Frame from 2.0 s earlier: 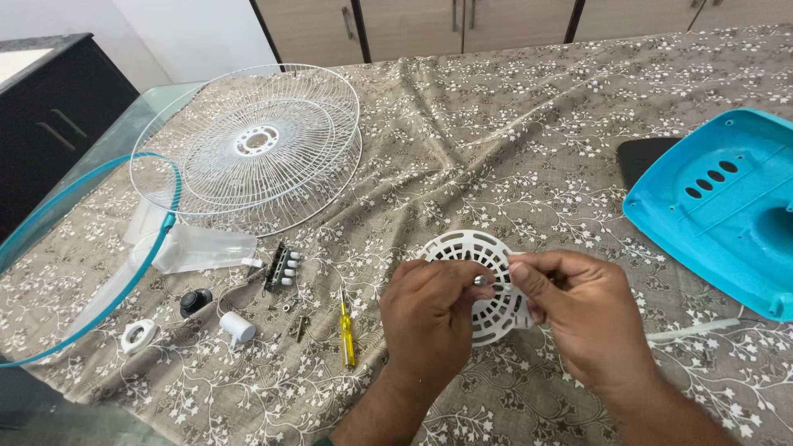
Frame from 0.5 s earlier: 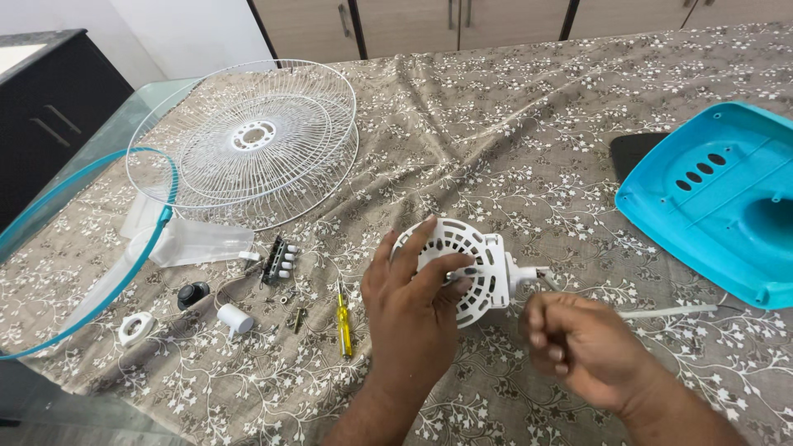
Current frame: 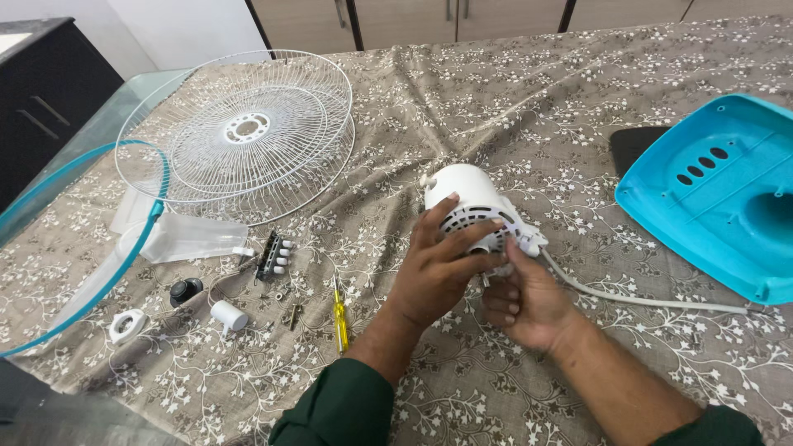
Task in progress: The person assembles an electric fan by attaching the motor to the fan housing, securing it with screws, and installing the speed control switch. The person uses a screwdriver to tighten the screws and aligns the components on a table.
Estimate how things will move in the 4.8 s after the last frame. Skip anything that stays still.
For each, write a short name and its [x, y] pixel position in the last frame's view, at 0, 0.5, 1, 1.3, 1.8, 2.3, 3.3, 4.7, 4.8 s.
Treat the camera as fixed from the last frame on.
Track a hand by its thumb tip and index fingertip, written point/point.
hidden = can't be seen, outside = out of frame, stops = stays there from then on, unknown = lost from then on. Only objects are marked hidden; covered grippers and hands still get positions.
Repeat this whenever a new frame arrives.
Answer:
white fan motor with cord: [468, 213] [462, 215] [459, 212] [455, 213] [454, 210] [458, 209] [467, 221] [455, 221] [453, 221]
left hand: [488, 256]/[499, 259] [467, 271]/[485, 288] [460, 268]/[473, 281] [457, 267]/[474, 284] [460, 268]/[473, 285] [459, 252]/[472, 276] [473, 247]/[486, 271] [452, 243]/[464, 262] [451, 240]/[461, 261]
right hand: [514, 233]/[493, 265] [497, 242]/[469, 268] [488, 276]/[481, 217] [453, 256]/[459, 213] [451, 242]/[453, 206] [474, 234]/[463, 208] [491, 281]/[517, 217] [523, 282]/[509, 278] [525, 271]/[513, 271]

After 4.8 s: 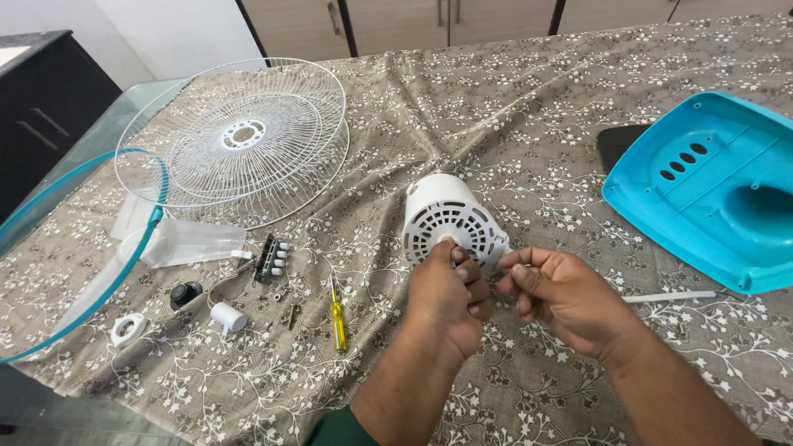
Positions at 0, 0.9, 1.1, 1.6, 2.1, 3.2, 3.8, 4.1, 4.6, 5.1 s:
small metal screw: hidden [475, 228] [465, 234] [460, 231] [456, 230] [458, 228] hidden hidden hidden hidden
right hand: [518, 268]/[507, 269] [486, 227]/[480, 221] [471, 237]/[463, 225] [465, 237]/[472, 224] [460, 236]/[466, 225] [461, 236]/[466, 221] [460, 240]/[479, 208] [463, 231]/[473, 208] [460, 244]/[462, 227] [466, 243]/[467, 233]

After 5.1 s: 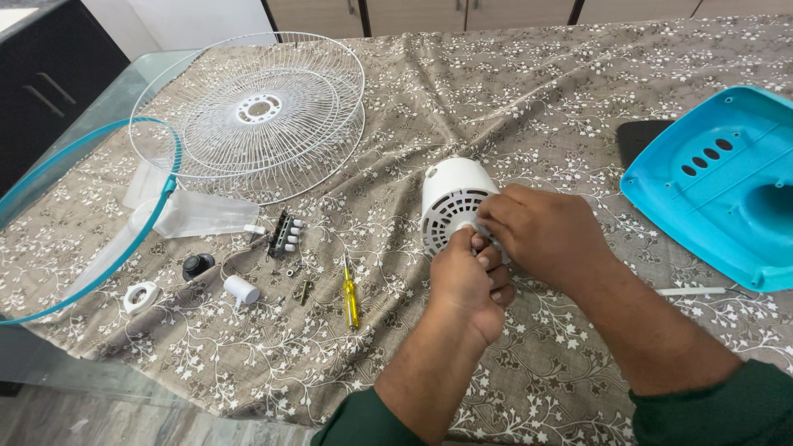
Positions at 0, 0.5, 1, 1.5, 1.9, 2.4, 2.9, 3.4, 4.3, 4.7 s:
white fan motor with cord: [460, 202] [459, 202] [456, 213] [448, 220] [446, 221] [453, 220] [447, 225] stops
left hand: [465, 227]/[476, 246] [466, 228]/[479, 249] [448, 243]/[449, 268] [431, 274]/[444, 291] [444, 274]/[450, 294] [459, 274]/[460, 285] [457, 280]/[460, 297] [456, 273]/[465, 292] [451, 272]/[467, 286] [445, 277]/[457, 285]
right hand: [489, 226]/[489, 216] [486, 227]/[494, 217] [535, 237]/[538, 232] [489, 291]/[463, 260] [485, 283]/[464, 253] [490, 288]/[472, 249] [488, 299]/[466, 246] [483, 297]/[464, 238] [484, 292]/[465, 244] [476, 280]/[465, 251]

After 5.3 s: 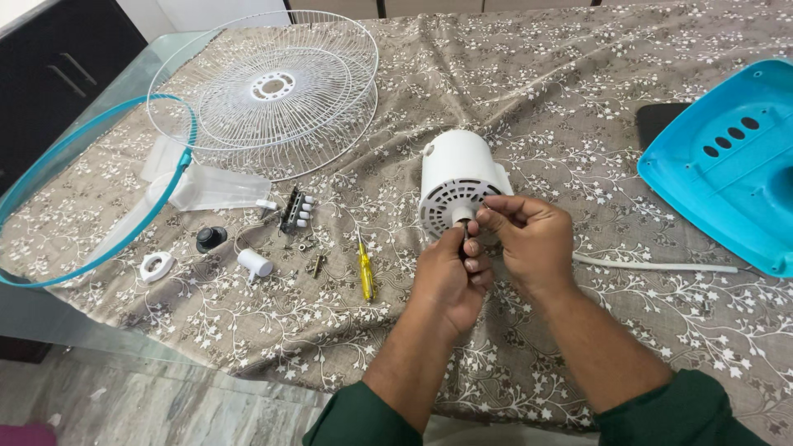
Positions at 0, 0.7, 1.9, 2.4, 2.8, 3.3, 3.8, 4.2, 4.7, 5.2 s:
left hand: [462, 227]/[469, 232] [463, 220]/[468, 225] [463, 222]/[470, 226] [462, 222]/[469, 227] [461, 222]/[468, 227] [457, 232]/[462, 237] [445, 255]/[461, 265] [434, 258]/[462, 264] [420, 287]/[420, 281] [402, 272]/[407, 272]
right hand: [482, 212]/[485, 201] [473, 198]/[480, 193] [474, 196]/[488, 196] [470, 206]/[477, 194] [469, 206]/[487, 200] [468, 213]/[488, 214] [469, 245]/[476, 236] [485, 250]/[491, 236] [499, 270]/[505, 254] [496, 288]/[497, 290]

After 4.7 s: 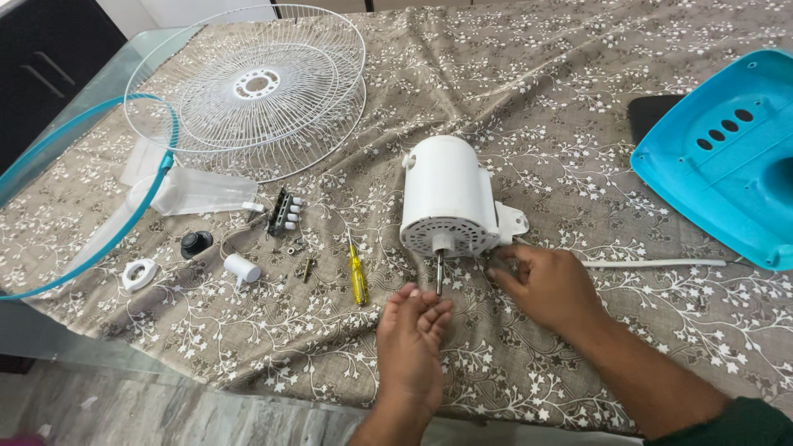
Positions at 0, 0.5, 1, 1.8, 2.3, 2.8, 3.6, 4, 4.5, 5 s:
white fan motor with cord: [447, 197] [447, 197] [447, 197] [447, 197] [447, 197] [453, 199] [413, 175] stops
turquoise fan base stand: [736, 159] [736, 159] [736, 159] [736, 159] [736, 159] [736, 159] [736, 159] outside outside outside
left hand: [414, 294]/[414, 286] [396, 279]/[401, 279] [389, 298]/[422, 286] [239, 233]/[290, 221] [414, 232]/[374, 202] [477, 252]/[403, 184] [429, 216]/[381, 188] [429, 215]/[375, 185] [424, 215]/[374, 184] [423, 214]/[373, 182]
right hand: [494, 274]/[500, 258] [491, 292]/[493, 294] [389, 317]/[390, 304] [399, 309]/[403, 300] [435, 298]/[446, 293] [612, 182]/[601, 150] [674, 261]/[708, 250] [737, 228]/outside [708, 232]/[751, 217] [743, 226]/[779, 213]

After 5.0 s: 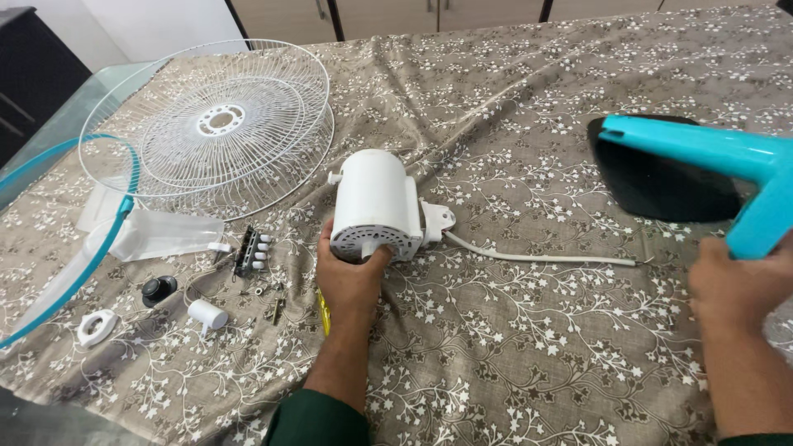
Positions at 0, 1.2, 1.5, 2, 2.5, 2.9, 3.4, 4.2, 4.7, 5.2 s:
turquoise fan base stand: [747, 167] [680, 158] [680, 158] [663, 155] [650, 146] [645, 166] [640, 175] [629, 193] [614, 201] [697, 216]
left hand: [390, 248]/[337, 217] [375, 242]/[356, 235] [492, 311]/[496, 271] [451, 264]/[452, 249] [454, 265]/[454, 249] [458, 265]/[454, 258] [441, 254]/[438, 240] [454, 264]/[451, 254] [458, 282]/[434, 246] [454, 281]/[458, 255]
right hand: [707, 239]/[739, 224] [572, 276]/[576, 247] [543, 298]/[535, 287] [581, 159]/[566, 170] [611, 161]/[572, 170] [585, 165]/[559, 180] [580, 170]/[557, 185] [533, 202]/[526, 208] [516, 231]/[511, 228] [571, 221]/[570, 218]

